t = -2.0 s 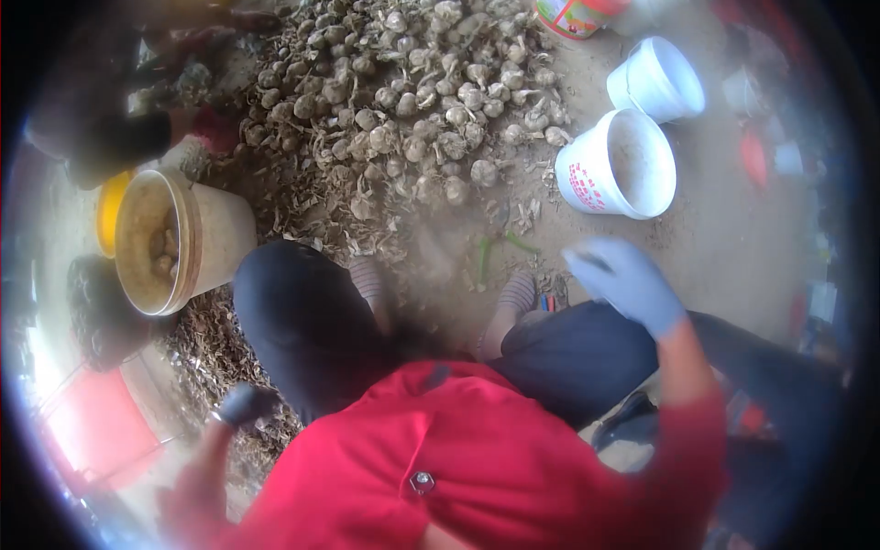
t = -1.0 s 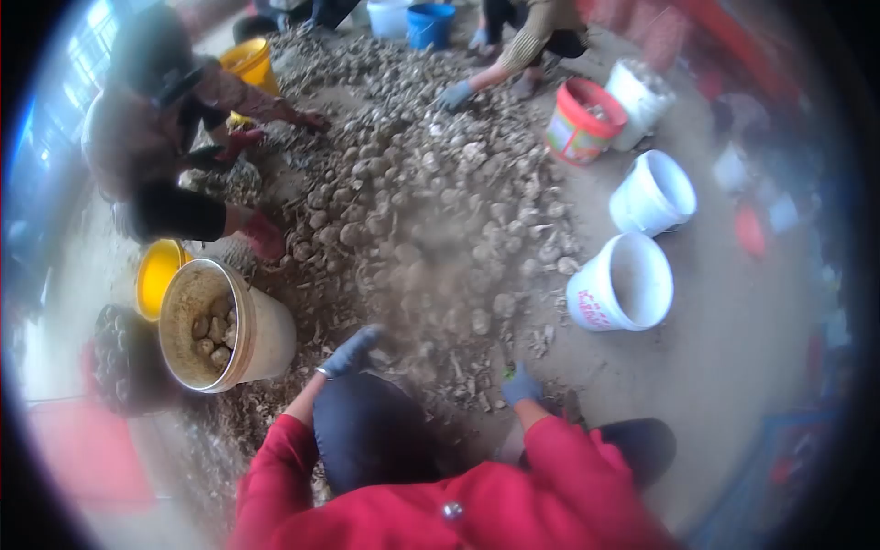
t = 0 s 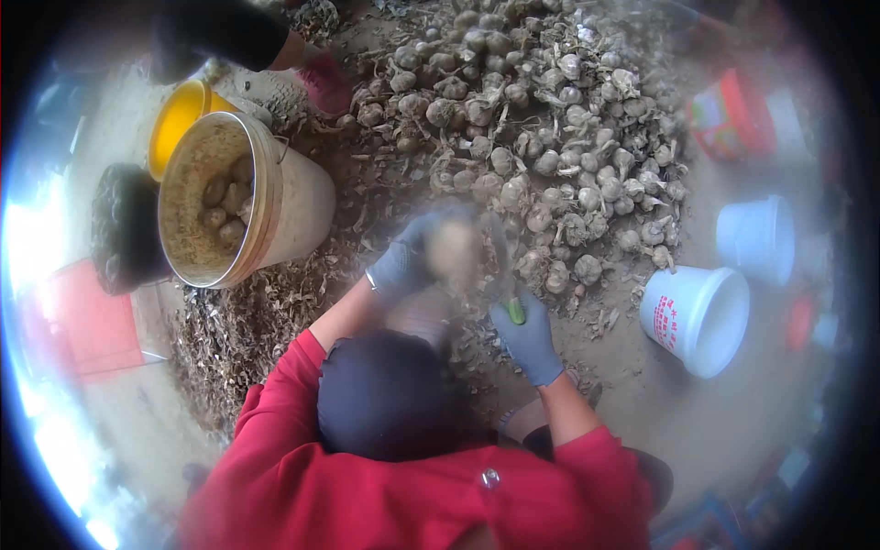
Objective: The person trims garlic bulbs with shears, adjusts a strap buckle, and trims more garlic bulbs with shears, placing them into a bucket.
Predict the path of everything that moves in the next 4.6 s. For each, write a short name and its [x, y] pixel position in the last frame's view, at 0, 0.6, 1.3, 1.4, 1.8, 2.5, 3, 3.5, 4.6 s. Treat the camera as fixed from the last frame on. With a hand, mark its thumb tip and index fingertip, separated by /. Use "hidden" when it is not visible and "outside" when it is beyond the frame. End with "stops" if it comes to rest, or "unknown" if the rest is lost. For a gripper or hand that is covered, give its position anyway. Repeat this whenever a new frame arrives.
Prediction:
green-handled shears: [510, 289] [504, 286] [490, 285] [500, 284] [518, 295] [526, 249] [503, 299] [490, 296] [484, 318]
garlic bulb: hidden hidden hidden hidden hidden [507, 196] [462, 238] [465, 262] [429, 274]
left hand: [472, 255]/[472, 226] [463, 270]/[475, 221] [460, 265]/[453, 212] [464, 269]/[460, 216] [422, 256]/[428, 213] [408, 212]/[431, 213] [442, 240]/[458, 229] [458, 293]/[468, 241] [411, 290]/[439, 274]
right hand: [492, 310]/[497, 288] [505, 304]/[518, 260] [493, 303]/[504, 263] [497, 300]/[506, 263] [503, 313]/[520, 287] [513, 262]/[519, 257] [489, 314]/[496, 289] [489, 313]/[503, 267] [482, 331]/[494, 306]

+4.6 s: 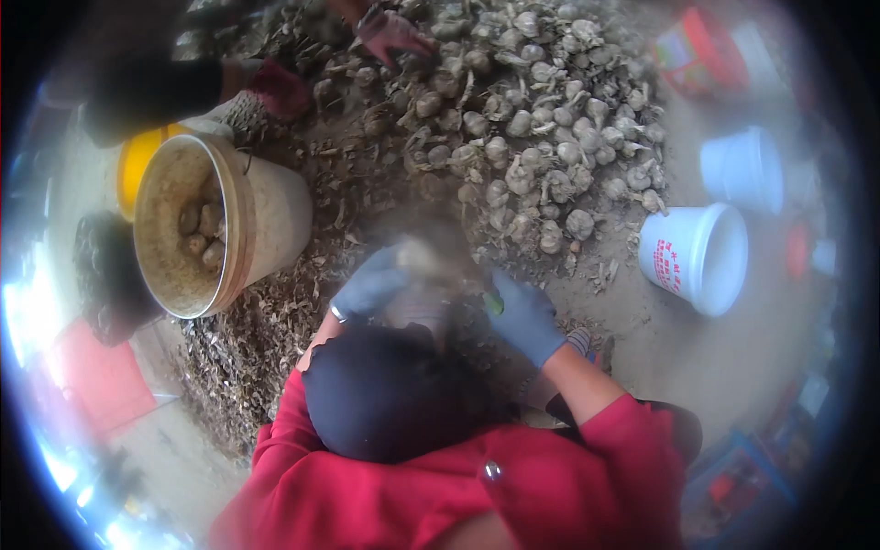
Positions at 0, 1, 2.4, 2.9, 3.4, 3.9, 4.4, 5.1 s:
green-handled shears: [484, 291] [502, 271] [483, 284] [503, 280] [544, 291] [528, 281] [498, 283] [525, 250]
garlic bulb: [419, 257] [196, 237] stops
garlic bulb: hidden [454, 236] [442, 247] [439, 246] [184, 235] hidden hidden hidden
garlic bulb: hidden hidden hidden hidden hidden [491, 221] [455, 237] [425, 231]
left hand: [404, 277]/[430, 255] [437, 212]/[462, 218] [453, 275]/[429, 201] [460, 282]/[435, 198] [179, 272]/[232, 180] [460, 260]/[457, 217] [468, 272]/[449, 209] [437, 248]/[443, 203]
right hand: [485, 305]/[492, 278] [494, 291]/[494, 266] [489, 297]/[492, 256] [495, 291]/[502, 258] [526, 302]/[534, 304] [521, 295]/[534, 274] [494, 299]/[505, 256] [502, 270]/[508, 249]

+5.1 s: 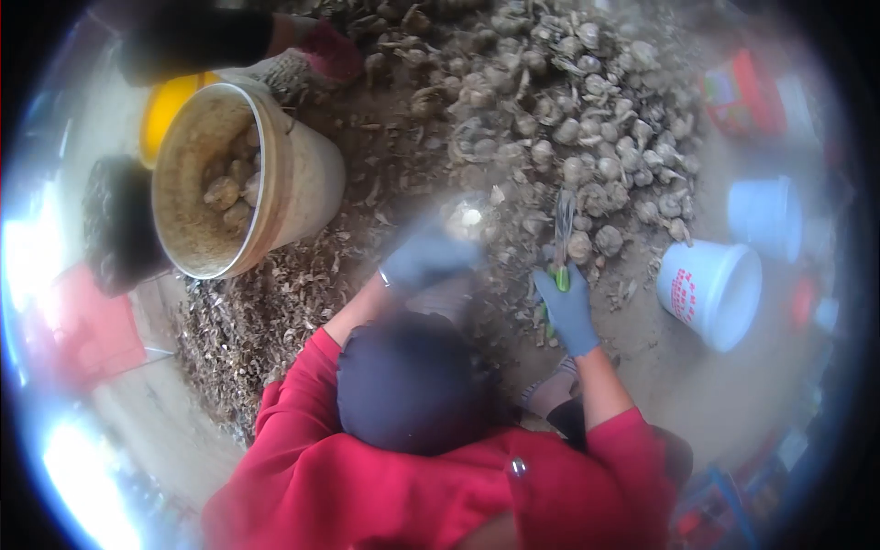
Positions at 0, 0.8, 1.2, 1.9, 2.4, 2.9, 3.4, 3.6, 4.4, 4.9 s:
green-handled shears: [561, 258] [538, 245] [547, 244] [558, 291] [543, 215] [518, 268] [533, 271] [528, 272] [526, 287] [572, 222]
garlic bulb: [466, 223] [502, 264] [513, 261] [242, 186] [250, 171] stops
garlic bulb: hidden hidden hidden hidden [511, 156] [480, 217] [475, 219] [479, 235] [467, 257] [225, 196]
left hand: [487, 244]/[493, 198] [496, 231]/[511, 261] [510, 293]/[520, 243] [240, 208]/[233, 172] [446, 233]/[453, 215] [490, 213]/[489, 200] [488, 255]/[470, 190] [490, 269]/[478, 204] [472, 291]/[481, 243] [349, 199]/[392, 163]
right hand: [536, 275]/[544, 255] [516, 267]/[525, 240] [529, 258]/[523, 242] [542, 303]/[550, 288] [529, 225]/[536, 221] [500, 281]/[510, 261] [527, 283]/[543, 238] [530, 284]/[535, 236] [531, 294]/[538, 267] [555, 233]/[560, 241]

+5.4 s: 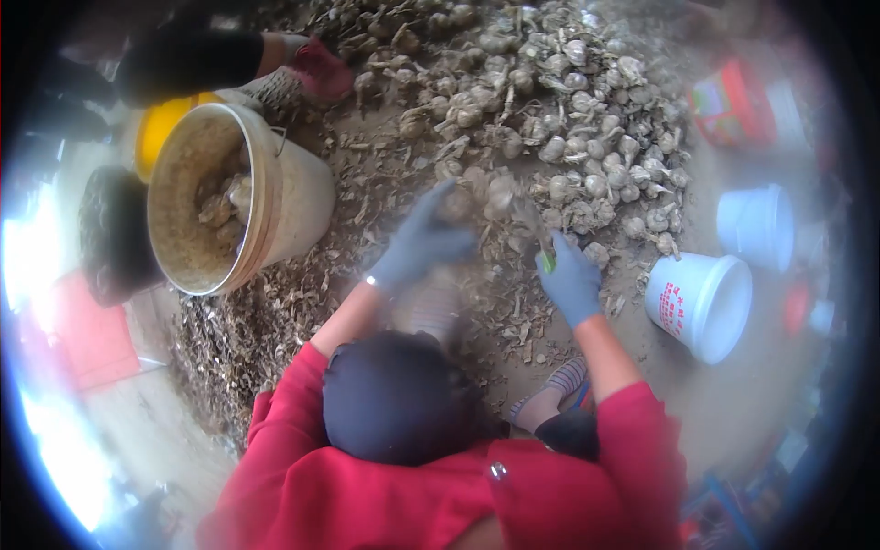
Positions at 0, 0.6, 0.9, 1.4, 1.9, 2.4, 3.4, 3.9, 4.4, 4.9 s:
green-handled shears: [543, 245] [513, 293] [522, 299] [495, 309] [482, 295] [535, 289] [585, 268] [519, 314] [508, 316] [541, 295]
garlic bulb: [500, 194] [470, 257] [462, 264] [429, 228] [429, 243] [388, 264] hidden hidden hidden hidden
garlic bulb: hidden hidden hidden hidden hidden hidden [560, 215] [466, 258] [465, 269] [455, 272]
left hand: [474, 241]/[456, 188] [480, 290]/[473, 234] [481, 294]/[479, 247] [435, 256]/[428, 197] [443, 255]/[450, 222] [393, 274]/[396, 241] [446, 264]/[449, 229] [471, 289]/[471, 234] [478, 308]/[483, 260] [464, 313]/[475, 247]
right hand: [540, 261]/[550, 239] [515, 307]/[520, 269] [522, 309]/[524, 279] [476, 330]/[483, 305] [477, 308]/[487, 271] [525, 304]/[540, 292] [579, 286]/[594, 265] [515, 328]/[531, 286] [511, 329]/[521, 296] [529, 311]/[537, 289]

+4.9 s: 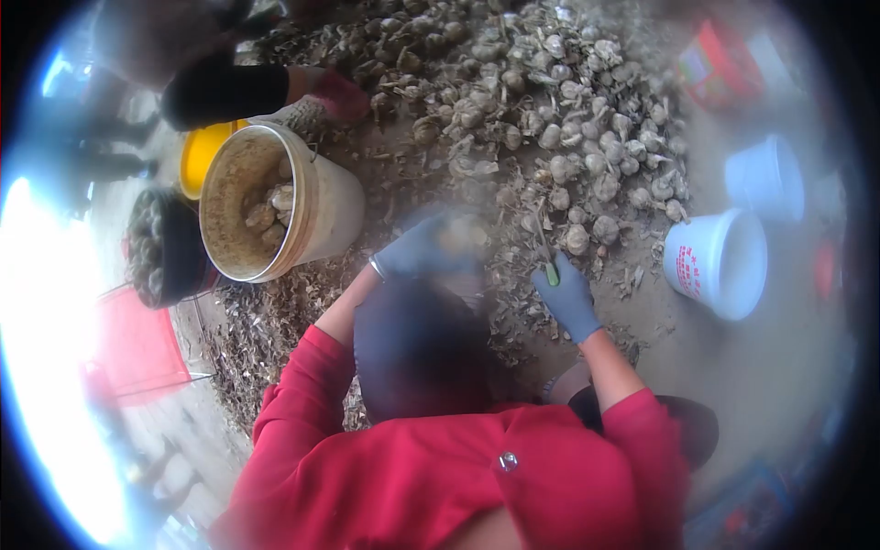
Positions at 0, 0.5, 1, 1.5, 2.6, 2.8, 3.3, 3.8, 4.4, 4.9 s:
green-handled shears: [547, 257] [522, 226] [542, 232] [527, 271] [515, 212] [510, 205] [536, 202] [502, 221] [537, 214] [547, 236]
garlic bulb: [463, 236] [473, 246] [441, 223] [447, 226] [456, 223] [460, 227] [475, 226] [470, 224] [458, 234] [411, 210]
left hand: [473, 268]/[480, 217] [471, 275]/[491, 216] [445, 237]/[453, 200] [447, 221]/[453, 200] [435, 199]/[460, 201] [443, 204]/[469, 210] [470, 234]/[473, 215] [474, 232]/[478, 215] [449, 203]/[478, 222] [393, 195]/[413, 184]
right hand: [537, 272]/[544, 253] [497, 250]/[507, 211] [522, 252]/[525, 238] [507, 288]/[508, 279] [487, 233]/[496, 205] [489, 228]/[494, 204] [507, 216]/[518, 206] [488, 238]/[502, 204] [512, 231]/[530, 212] [537, 246]/[551, 237]

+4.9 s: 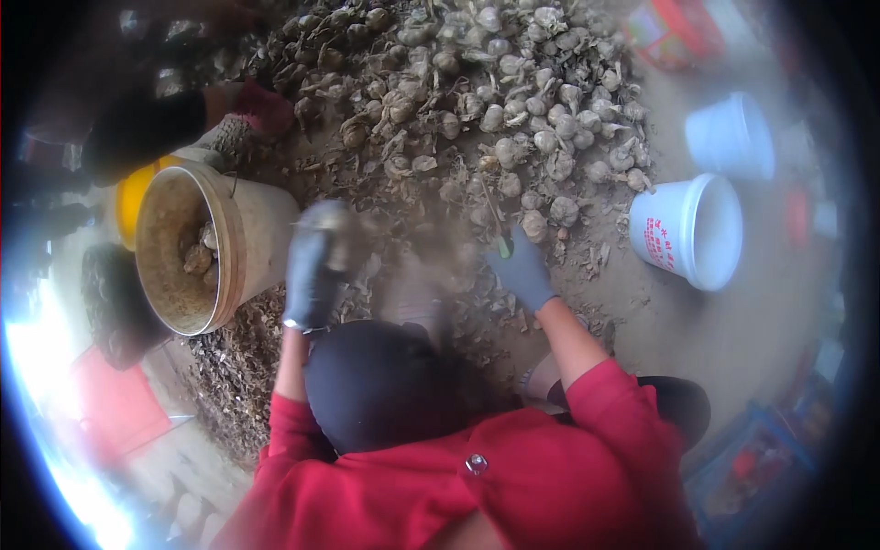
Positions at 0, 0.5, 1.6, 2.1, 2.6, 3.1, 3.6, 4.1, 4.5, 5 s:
green-handled shears: [499, 234] [524, 181] [473, 274] [491, 257] [447, 275] [480, 259] [582, 264] [592, 260] [549, 248] [487, 266]
garlic bulb: [337, 241] [199, 191] hidden hidden hidden hidden hidden hidden hidden hidden
garlic bulb: hidden [505, 149] [434, 243] [417, 227] [403, 207] [377, 226] [184, 249] hidden hidden hidden
garlic bulb: hidden hidden hidden hidden hidden hidden hidden hidden [505, 208] [411, 230]
left hand: [313, 229]/[336, 209] [275, 228]/[249, 202] [438, 275]/[417, 223] [417, 249]/[410, 208] [385, 213]/[399, 199] [351, 227]/[368, 201] [188, 244]/[165, 218] [364, 246]/[369, 229] [445, 243]/[442, 207] [438, 247]/[414, 210]
right hand: [489, 247]/[504, 234] [514, 197]/[530, 193] [476, 285]/[473, 246] [477, 277]/[482, 255] [447, 287]/[456, 246] [467, 270]/[473, 260] [576, 272]/[591, 260] [576, 241]/[580, 251] [536, 267]/[542, 256] [471, 281]/[477, 265]

